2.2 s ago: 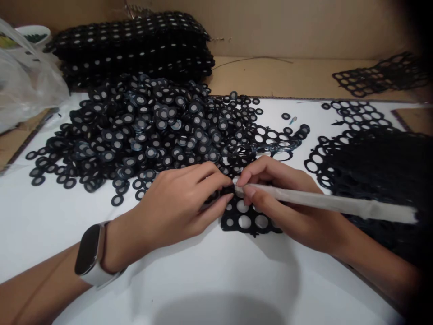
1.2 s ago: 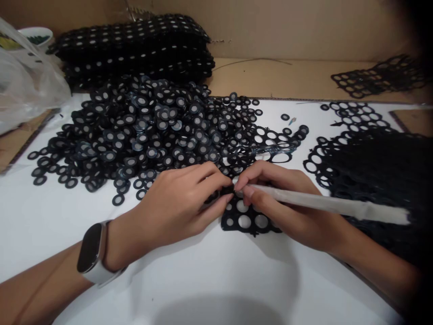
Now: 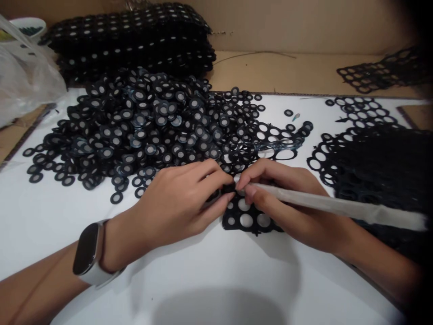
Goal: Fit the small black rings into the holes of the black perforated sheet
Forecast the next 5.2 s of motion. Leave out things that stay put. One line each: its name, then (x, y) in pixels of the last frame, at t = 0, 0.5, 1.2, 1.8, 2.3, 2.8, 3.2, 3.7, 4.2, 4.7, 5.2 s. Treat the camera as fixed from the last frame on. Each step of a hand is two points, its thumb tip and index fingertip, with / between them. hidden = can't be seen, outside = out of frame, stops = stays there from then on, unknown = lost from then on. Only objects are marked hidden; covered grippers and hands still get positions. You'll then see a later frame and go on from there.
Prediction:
craft knife with long white handle: (330, 205) (329, 215) (329, 213) (329, 213) (327, 227) (325, 232) (326, 227) (325, 226) stops
right hand: (248, 187)/(240, 189) (249, 192)/(242, 193) (250, 190)/(240, 191) (249, 190)/(241, 191) (250, 195)/(240, 194) (248, 197)/(239, 196) (249, 195)/(239, 195) stops

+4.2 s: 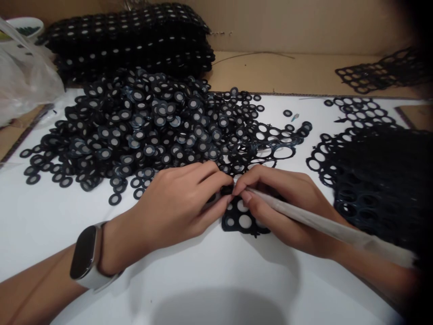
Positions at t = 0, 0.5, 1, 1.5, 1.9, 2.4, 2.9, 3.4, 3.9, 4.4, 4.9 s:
craft knife with long white handle: (326, 226) (325, 225) (325, 224) (325, 224) (325, 226) (326, 231) (325, 234) (324, 235) (322, 236) (319, 240) (316, 241)

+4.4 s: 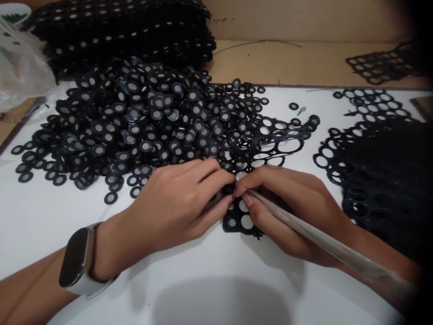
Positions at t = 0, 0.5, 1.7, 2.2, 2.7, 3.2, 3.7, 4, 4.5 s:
craft knife with long white handle: (332, 245) (327, 246) (310, 238) (307, 237) (315, 240) (320, 242) (322, 243) (320, 243) (318, 242)
right hand: (251, 195)/(238, 196) (252, 199)/(239, 198) (251, 201)/(240, 198) (252, 199)/(241, 199) (252, 201)/(240, 199) (251, 202)/(239, 198) (251, 204)/(239, 198) (251, 202)/(239, 197) (252, 200)/(240, 198)

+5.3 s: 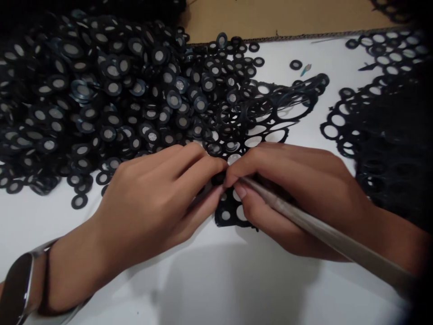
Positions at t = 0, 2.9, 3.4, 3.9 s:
craft knife with long white handle: (325, 234) hidden (289, 208) (308, 207)
black perforated rubber sheet: (246, 149) hidden (236, 153) (239, 148)

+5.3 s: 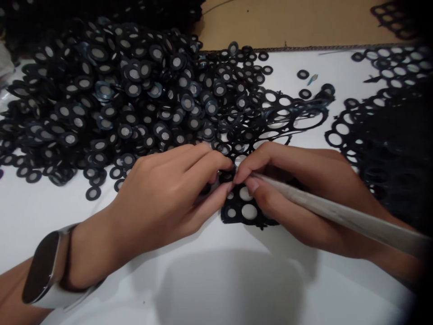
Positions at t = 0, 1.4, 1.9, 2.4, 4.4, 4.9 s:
craft knife with long white handle: (333, 211) (313, 219) (318, 221) (317, 220) hidden hidden

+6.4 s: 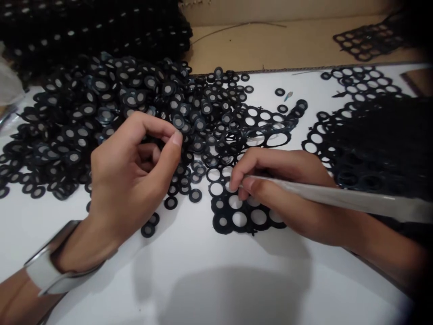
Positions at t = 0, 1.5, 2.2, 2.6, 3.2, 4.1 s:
craft knife with long white handle: (335, 197) (372, 194) (372, 250) (365, 255) (387, 241) (367, 230)
black perforated rubber sheet: (244, 164) (242, 171) (218, 142) (221, 146) (229, 141) (230, 143)
left hand: (180, 142)/(176, 140) (226, 205)/(215, 186) (201, 168)/(199, 169) (208, 174)/(205, 159) (222, 199)/(219, 171) (213, 201)/(227, 184)
right hand: (248, 181)/(235, 190) (257, 180)/(251, 194) (265, 230)/(252, 241) (253, 220)/(239, 228) (265, 201)/(251, 221) (264, 203)/(252, 218)

